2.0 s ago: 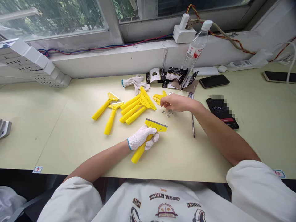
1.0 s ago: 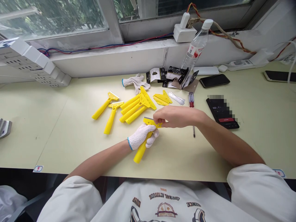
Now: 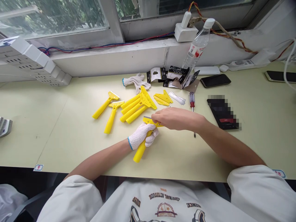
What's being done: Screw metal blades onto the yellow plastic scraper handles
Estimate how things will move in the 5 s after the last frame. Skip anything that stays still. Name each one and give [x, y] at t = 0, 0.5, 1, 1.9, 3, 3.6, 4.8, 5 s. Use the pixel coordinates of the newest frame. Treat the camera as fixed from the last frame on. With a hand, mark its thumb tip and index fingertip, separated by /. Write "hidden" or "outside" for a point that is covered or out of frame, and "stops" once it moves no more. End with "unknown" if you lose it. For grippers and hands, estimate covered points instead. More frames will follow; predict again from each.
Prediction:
yellow plastic scraper handle: [145, 141] [145, 141] [145, 141] [149, 142] [148, 141] [149, 142] [156, 141] [155, 139]
metal scraper blade: [148, 117] hidden hidden [159, 122] [158, 120] [178, 98] hidden hidden
yellow plastic clamp plate: hidden hidden hidden [158, 127] [158, 125] [158, 125] [164, 98] [162, 98]
left hand: [157, 124]/[157, 133] [159, 125]/[159, 131] [159, 126]/[154, 130] [161, 133]/[158, 137] [161, 131]/[159, 135] [161, 131]/[163, 126] [161, 139]/[168, 121] [162, 135]/[166, 120]
right hand: [164, 121]/[161, 124] [161, 121]/[158, 125] [159, 123]/[156, 125] [172, 110]/[171, 109] [166, 122]/[167, 121] [184, 101]/[188, 101] [169, 102]/[172, 105] [166, 100]/[175, 104]

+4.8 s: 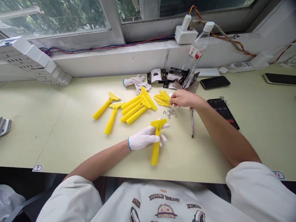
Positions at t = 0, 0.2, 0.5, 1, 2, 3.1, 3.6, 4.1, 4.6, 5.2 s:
yellow plastic scraper handle: [157, 142] [156, 140] [150, 127] [155, 121] [131, 105] stops
yellow scraper with blade: [112, 117] [112, 117] [112, 117] [112, 117] [111, 118] [118, 112] [152, 142] [151, 140] [151, 140] [153, 145]
red and purple handled screwdriver: [192, 113] [192, 113] [192, 113] [192, 113] [192, 113] [194, 109] [189, 93] [180, 101] [179, 100] [182, 100]
left hand: [162, 140]/[168, 122] [162, 136]/[166, 121] [153, 128]/[156, 112] [151, 126]/[154, 120] [114, 103]/[112, 105] [127, 108]/[127, 102] [163, 139]/[169, 127] [160, 135]/[165, 128] [160, 135]/[166, 128] [164, 142]/[168, 133]
right hand: [169, 104]/[172, 106] [167, 101]/[175, 105] [165, 101]/[176, 103] [175, 101]/[184, 102] unknown

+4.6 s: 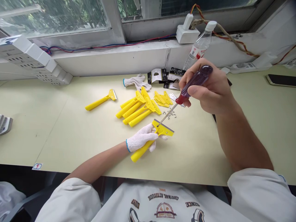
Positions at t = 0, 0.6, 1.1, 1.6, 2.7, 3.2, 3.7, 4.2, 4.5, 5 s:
red and purple handled screwdriver: [179, 102] [181, 101] [182, 101] [182, 102] [182, 112] [182, 109] [186, 116] [182, 113] [182, 114] [182, 110]
left hand: [160, 136]/[165, 129] [163, 143]/[168, 134] [163, 143]/[169, 133] [163, 142]/[169, 133] [161, 141]/[164, 134] [160, 140]/[163, 134] [160, 142]/[164, 135] [160, 142]/[164, 135] [159, 142]/[164, 134] [161, 144]/[165, 135]
right hand: [183, 90]/[189, 81] [186, 88]/[186, 79] [186, 87]/[186, 80] [185, 88]/[190, 81] [188, 98]/[203, 106] [185, 101]/[189, 96] [197, 116]/[191, 108] [191, 108]/[182, 89] [191, 108]/[175, 90] [184, 97]/[185, 86]

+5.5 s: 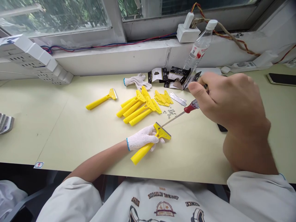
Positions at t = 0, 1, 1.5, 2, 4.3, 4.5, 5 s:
red and purple handled screwdriver: [187, 110] [184, 114] [182, 113] [184, 110] [195, 112] [197, 114] [197, 114]
right hand: [192, 86]/[198, 93] [196, 117]/[187, 106] [193, 110]/[187, 102] [192, 97]/[195, 101] [186, 94]/[191, 94] [173, 92]/[176, 92] [148, 114]/[152, 125]

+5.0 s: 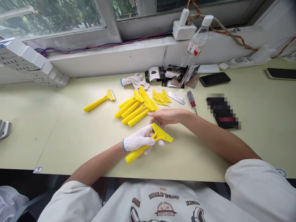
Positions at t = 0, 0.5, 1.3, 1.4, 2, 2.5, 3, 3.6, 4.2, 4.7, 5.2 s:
right hand: [147, 114]/[151, 125] [147, 116]/[150, 123] [165, 105]/[166, 105] [166, 105]/[166, 106] [166, 108]/[165, 110] [159, 122]/[159, 124] [158, 124]/[162, 126] [168, 114]/[169, 115] [172, 107]/[174, 108] [180, 98]/[185, 98] unknown

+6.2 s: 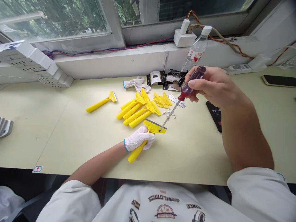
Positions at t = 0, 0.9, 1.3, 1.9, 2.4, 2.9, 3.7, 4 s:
red and purple handled screwdriver: [181, 98] [186, 116] [180, 114] [179, 113] [183, 115] [183, 111] [178, 113] [179, 112]
left hand: [156, 138]/[148, 142] [157, 131]/[160, 130] [154, 135]/[149, 139] [153, 134]/[149, 139] stops
right hand: [186, 85]/[187, 84] [200, 113]/[194, 116] [182, 102]/[202, 112] [182, 105]/[205, 108] [193, 112]/[195, 110] [184, 97]/[197, 104] [190, 96]/[190, 93] [187, 89]/[201, 101]

